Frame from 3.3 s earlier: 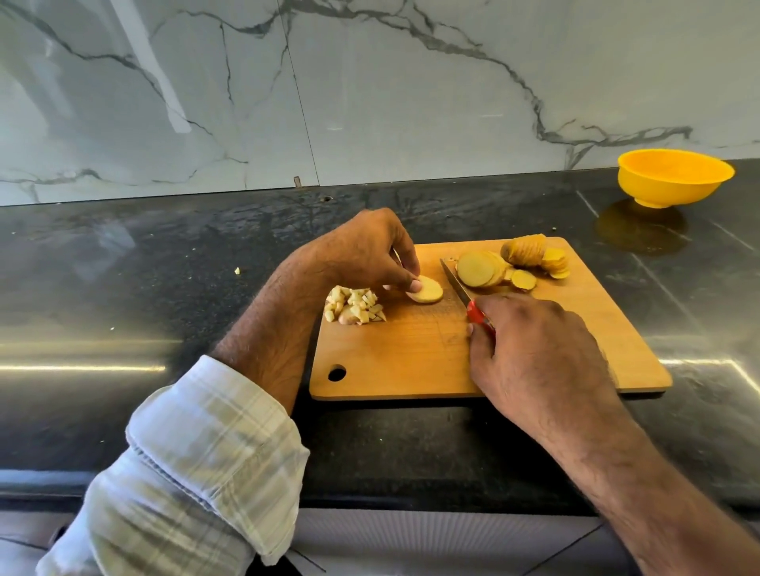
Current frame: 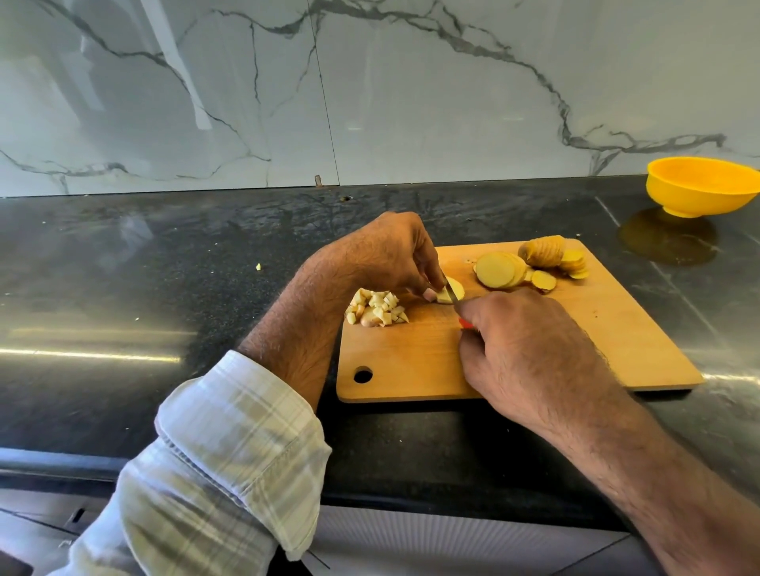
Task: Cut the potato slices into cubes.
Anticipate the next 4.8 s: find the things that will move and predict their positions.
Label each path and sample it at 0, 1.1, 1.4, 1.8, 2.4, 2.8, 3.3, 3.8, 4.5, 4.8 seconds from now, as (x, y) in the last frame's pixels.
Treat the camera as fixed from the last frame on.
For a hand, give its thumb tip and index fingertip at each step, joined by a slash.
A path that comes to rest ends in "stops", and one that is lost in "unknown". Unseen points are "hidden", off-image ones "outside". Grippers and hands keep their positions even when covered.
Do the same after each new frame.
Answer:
small knife with red handle: (458, 308) (450, 318) (452, 295) (446, 307) (445, 318) (488, 309) (474, 304) (474, 298) (463, 301) (456, 295)
left hand: (434, 291)/(439, 281) (431, 291)/(433, 281) (427, 288)/(429, 279) (428, 288)/(431, 280) (427, 288)/(428, 280) (431, 295)/(462, 266) (451, 297)/(456, 267) (450, 297)/(437, 274) (450, 290)/(447, 271) (444, 284)/(441, 268)
right hand: (463, 327)/(471, 329) (452, 321)/(454, 321) (450, 316)/(467, 324) (443, 322)/(451, 329) (438, 324)/(439, 314) (487, 328)/(483, 300) (458, 320)/(462, 299) (468, 311)/(463, 287) (462, 330)/(474, 336) (458, 323)/(468, 319)

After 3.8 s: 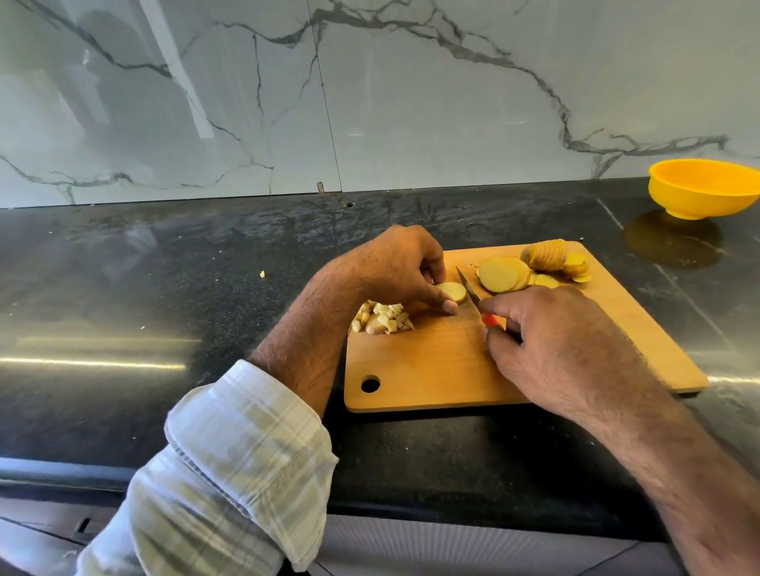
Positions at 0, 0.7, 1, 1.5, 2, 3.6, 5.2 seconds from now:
small knife with red handle: (479, 304) (467, 307) (460, 301) (460, 300) (455, 303) (454, 295) (435, 299)
round potato slice: (450, 291) (454, 292) (449, 286) (446, 288) (443, 285) (440, 287) (434, 285)
left hand: (454, 303)/(440, 280) (453, 296)/(450, 277) (447, 290)/(444, 274) (438, 289)/(442, 274) (439, 287)/(441, 273) (431, 291)/(430, 276) (420, 289)/(420, 281)
right hand: (472, 317)/(467, 293) (467, 336)/(479, 342) (463, 329)/(473, 325) (454, 323)/(461, 314) (460, 319)/(460, 307) (460, 310)/(472, 312) (428, 319)/(434, 302)

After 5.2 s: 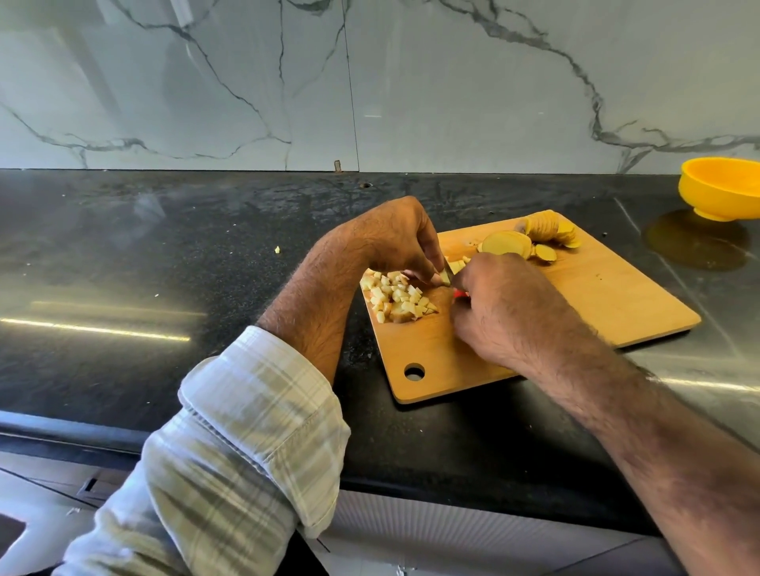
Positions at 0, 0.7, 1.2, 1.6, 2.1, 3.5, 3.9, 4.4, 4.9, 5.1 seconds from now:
small knife with red handle: (455, 285) (466, 292) (475, 283) (480, 288) (499, 304) (542, 260) (535, 278) (507, 295) (493, 291) (489, 289)
round potato slice: (452, 271) (438, 279) (430, 281) (427, 281) (426, 283) hidden hidden hidden hidden hidden
round potato slice: (502, 245) (502, 245) (502, 245) (502, 245) (502, 245) (476, 218) (472, 274) stops
left hand: (439, 275)/(438, 266) (403, 230)/(418, 221) (430, 196)/(414, 190) (460, 246)/(427, 195) (430, 260)/(424, 212) (459, 213)/(465, 203) (467, 251)/(479, 243) (466, 275)/(468, 260) stops
right hand: (447, 304)/(454, 288) (474, 306)/(464, 298) (482, 296)/(471, 273) (477, 314)/(469, 278) (511, 329)/(503, 301) (551, 274)/(549, 252) (536, 290)/(533, 269) (505, 316)/(506, 299) (499, 331)/(508, 339) (496, 325)/(507, 331)

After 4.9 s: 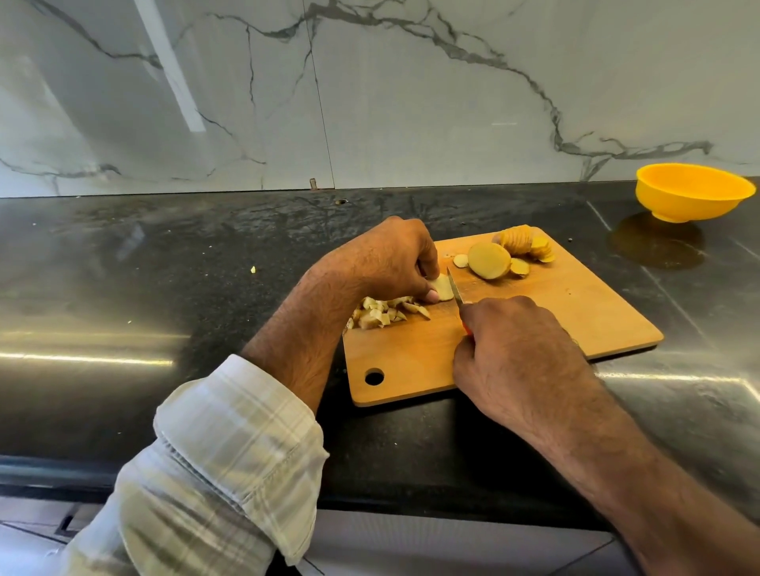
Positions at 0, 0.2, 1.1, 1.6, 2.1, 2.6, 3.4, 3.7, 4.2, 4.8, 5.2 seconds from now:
small knife with red handle: (460, 302) (457, 299) (457, 311) (451, 298) (444, 310) (440, 309) (485, 304) (493, 316) (487, 318) (494, 298) (487, 304)
left hand: (438, 288)/(437, 269) (439, 288)/(438, 269) (437, 289)/(443, 277) (426, 289)/(432, 281) (429, 288)/(434, 279) (425, 286)/(428, 279) (430, 289)/(453, 261) (441, 289)/(465, 268) (470, 293)/(446, 271) (452, 292)/(434, 272) (448, 289)/(437, 269)
right hand: (467, 340)/(477, 347) (466, 334)/(474, 340) (457, 329)/(467, 331) (454, 324)/(463, 327) (437, 330)/(446, 321) (442, 326)/(458, 325) (482, 322)/(480, 291) (496, 336)/(491, 300) (485, 337)/(477, 304) (495, 316)/(486, 281) (490, 318)/(479, 285)

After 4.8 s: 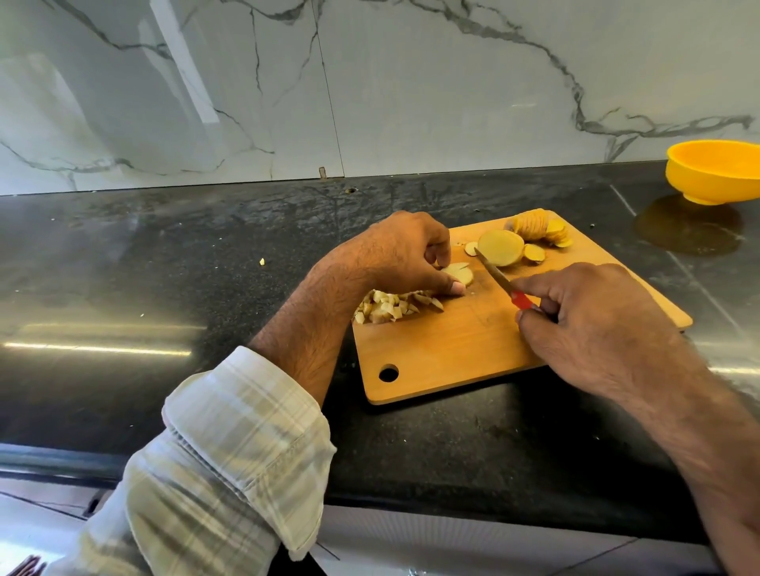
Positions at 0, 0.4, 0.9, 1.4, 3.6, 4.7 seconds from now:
small knife with red handle: (509, 289) (501, 296) (488, 296) (474, 277) (447, 290) (493, 284)
left hand: (464, 283)/(445, 262) (461, 279)/(449, 259) (460, 271)/(452, 258) (455, 274)/(450, 261) (434, 272)/(430, 267) (413, 242)/(421, 227)
right hand: (510, 307)/(500, 271) (504, 310)/(493, 275) (488, 318)/(482, 304) (488, 309)/(507, 311) (454, 323)/(458, 311) (497, 300)/(490, 270)

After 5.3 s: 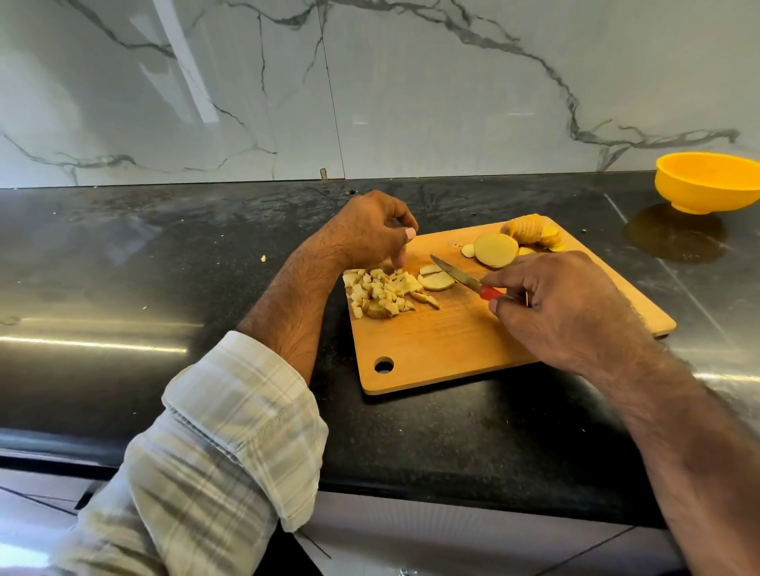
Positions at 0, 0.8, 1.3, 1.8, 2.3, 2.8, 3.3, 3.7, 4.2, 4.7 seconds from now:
small knife with red handle: (473, 284) (466, 283) (482, 280) (511, 246) (543, 226) (538, 230) (514, 245) stops
round potato slice: (436, 278) (420, 285) stops
round potato slice: (495, 249) (495, 249) (495, 249) (495, 249) (503, 248) (500, 248) (471, 229) (458, 207) (456, 214) (449, 223)
thin round potato slice: hidden hidden hidden hidden hidden hidden hidden (470, 235) (465, 246) (455, 252)
left hand: (409, 230)/(415, 230) (412, 215)/(412, 211) (421, 215)/(417, 217) (437, 231)/(430, 216) (520, 273)/(495, 227) (500, 259)/(486, 233) (457, 240)/(453, 218) (450, 210)/(445, 205) (450, 213)/(444, 208) (445, 228)/(442, 217)
right hand: (490, 296)/(478, 272) (480, 295)/(468, 272) (491, 285)/(484, 263) (522, 252)/(517, 236) (557, 227)/(555, 217) (550, 229)/(553, 217) (525, 249)/(522, 235) (530, 246)/(529, 231) stops

